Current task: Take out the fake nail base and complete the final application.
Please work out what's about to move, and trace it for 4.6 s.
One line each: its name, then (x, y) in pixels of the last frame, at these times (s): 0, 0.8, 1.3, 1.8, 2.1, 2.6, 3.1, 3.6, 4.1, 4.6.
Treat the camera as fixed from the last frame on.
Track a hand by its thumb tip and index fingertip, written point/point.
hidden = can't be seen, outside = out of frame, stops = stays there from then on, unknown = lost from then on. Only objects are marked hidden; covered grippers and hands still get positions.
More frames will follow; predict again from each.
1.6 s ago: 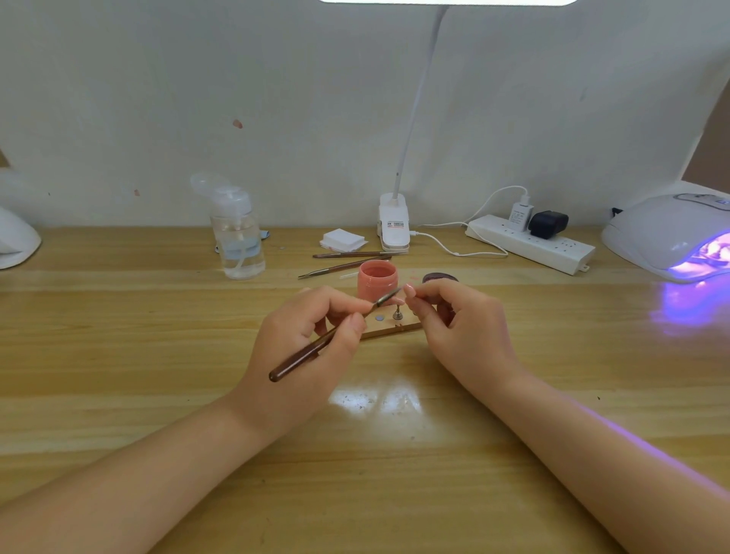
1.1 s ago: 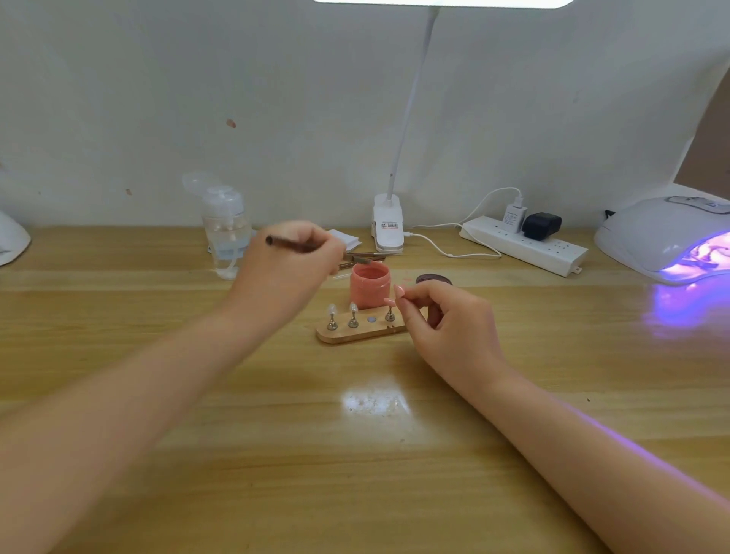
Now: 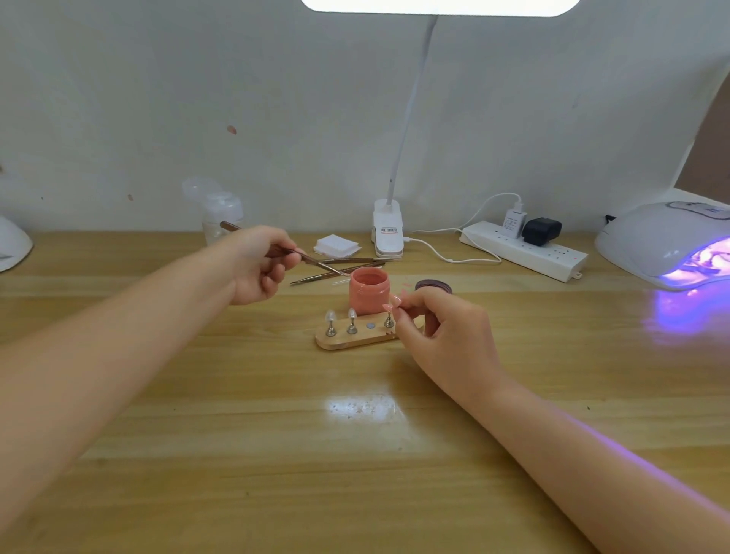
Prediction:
brown-handled nail brush: (285, 249) (302, 275) (329, 337) (325, 347) (333, 344) (323, 344) (327, 334) (323, 342) (317, 333) (340, 230)
left hand: (295, 252)/(302, 256) (316, 265)/(329, 266) (355, 323)/(367, 314) (356, 331)/(366, 326) (361, 329)/(374, 319) (351, 326)/(365, 318) (359, 319)/(368, 307) (351, 323)/(362, 320) (345, 313)/(358, 314) (350, 233)/(352, 245)

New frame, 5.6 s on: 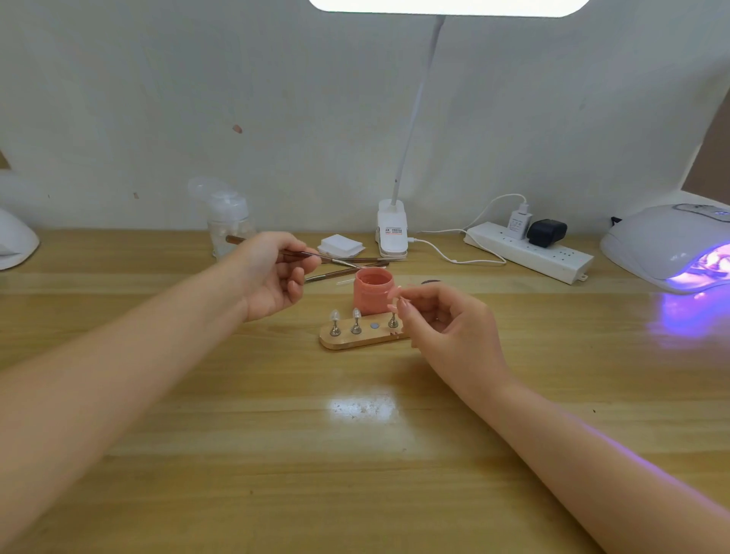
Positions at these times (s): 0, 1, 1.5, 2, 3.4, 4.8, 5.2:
brown-handled nail brush: (297, 254) (319, 332) (316, 342) (318, 341) (321, 342) (314, 331) (313, 338)
left hand: (304, 254)/(314, 257) (345, 320)/(363, 308) (341, 327)/(358, 318) (342, 324)/(357, 317) (343, 323)/(361, 313) (339, 311)/(354, 313) (344, 318)/(357, 322)

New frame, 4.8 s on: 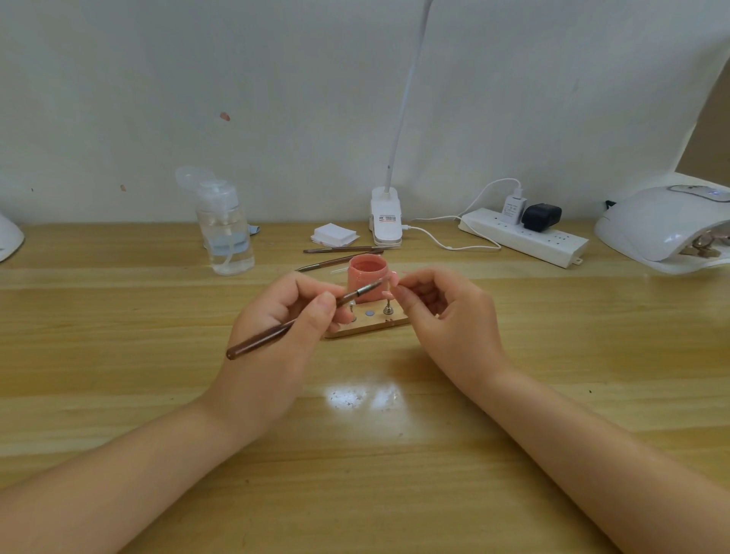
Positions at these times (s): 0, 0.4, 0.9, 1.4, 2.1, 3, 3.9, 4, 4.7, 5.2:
brown-handled nail brush: (307, 318) (306, 325) (325, 322) (320, 326) (315, 315) (315, 316) (325, 326) (315, 337) (306, 318) (301, 308)
left hand: (332, 297)/(348, 299) (337, 303)/(350, 308) (352, 311)/(370, 293) (344, 312)/(363, 301) (335, 294)/(354, 287) (338, 296)/(357, 288) (352, 309)/(372, 296) (346, 315)/(364, 314) (332, 292)/(352, 290) (323, 285)/(344, 286)

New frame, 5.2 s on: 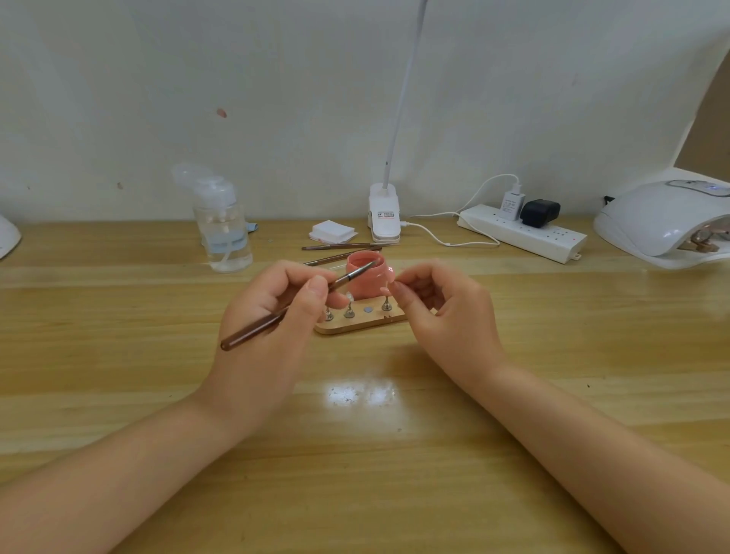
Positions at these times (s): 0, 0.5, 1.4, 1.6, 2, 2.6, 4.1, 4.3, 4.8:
brown-handled nail brush: (299, 304) (310, 314) (308, 335) (289, 299) (280, 291) stops
fake nail on metal stand: (391, 276) (392, 277) (393, 277) (401, 272) (409, 250) (368, 287) (370, 300) (376, 300) (376, 300)
fake nail on metal stand: (349, 306) (349, 306) (349, 306) (349, 306) (349, 306) (349, 306) (349, 306) (349, 306) (329, 307)
left hand: (320, 281)/(341, 282) (335, 294)/(354, 285) (337, 312)/(356, 316) (313, 276)/(327, 279) (294, 269)/(305, 272) (295, 275)/(307, 275) (302, 269)/(315, 268) stops
right hand: (393, 286)/(391, 282) (395, 284)/(393, 278) (396, 284)/(397, 281) (398, 281)/(398, 275) (405, 259)/(402, 261) (372, 285)/(379, 306) (373, 296)/(384, 319) (363, 304)/(375, 321) (354, 303)/(355, 313)

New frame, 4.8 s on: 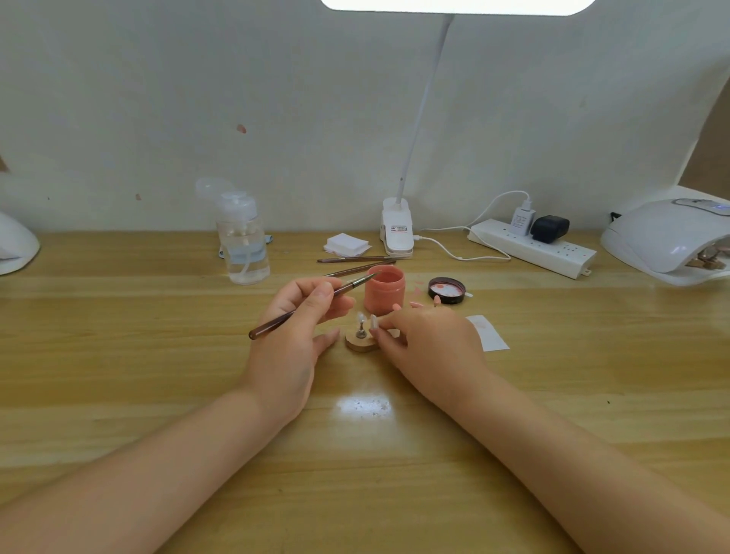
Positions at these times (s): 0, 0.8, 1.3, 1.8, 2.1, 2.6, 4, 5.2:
brown-handled nail brush: (313, 305) (316, 299) (361, 232) (369, 235) (324, 230) (307, 243) (344, 339) (348, 336)
fake nail on metal stand: (374, 326) (405, 323) (413, 320) (417, 320) (415, 321) (412, 319) (412, 307) (419, 298)
left hand: (328, 286)/(344, 288) (332, 285)/(343, 281) (370, 237)/(372, 246) (377, 242)/(379, 249) (329, 235)/(337, 239) (316, 245)/(322, 248) (364, 318)/(387, 310) (373, 324)/(387, 304)
right hand: (375, 317)/(375, 327) (403, 335)/(407, 333) (406, 332)/(414, 333) (407, 333)/(415, 333) (406, 333)/(413, 333) (403, 329)/(409, 334) (409, 316)/(408, 317) (415, 304)/(414, 302)

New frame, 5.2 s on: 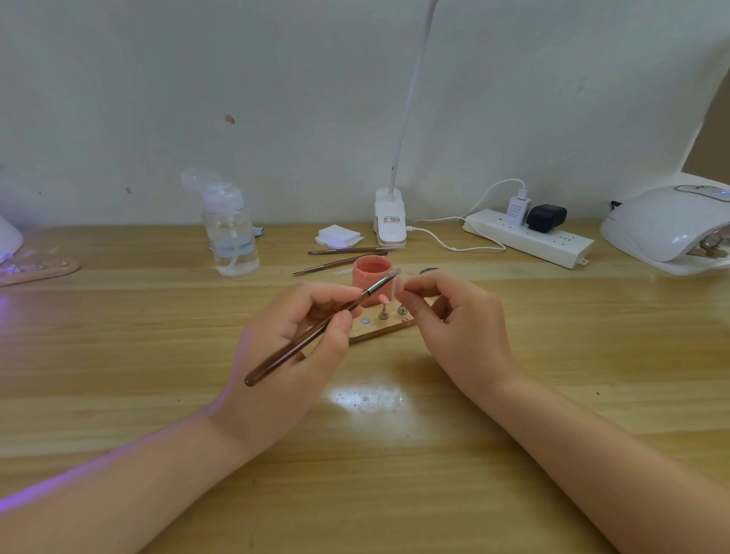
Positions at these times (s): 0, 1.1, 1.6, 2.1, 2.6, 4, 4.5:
brown-handled nail brush: (323, 326) (323, 323) (334, 334) (323, 338) (313, 292) (289, 228) (281, 237)
left hand: (349, 312)/(363, 293) (349, 311)/(367, 295) (362, 324)/(382, 302) (345, 320)/(362, 305) (334, 277)/(349, 278) (295, 228)/(305, 234) (286, 236)/(298, 242)

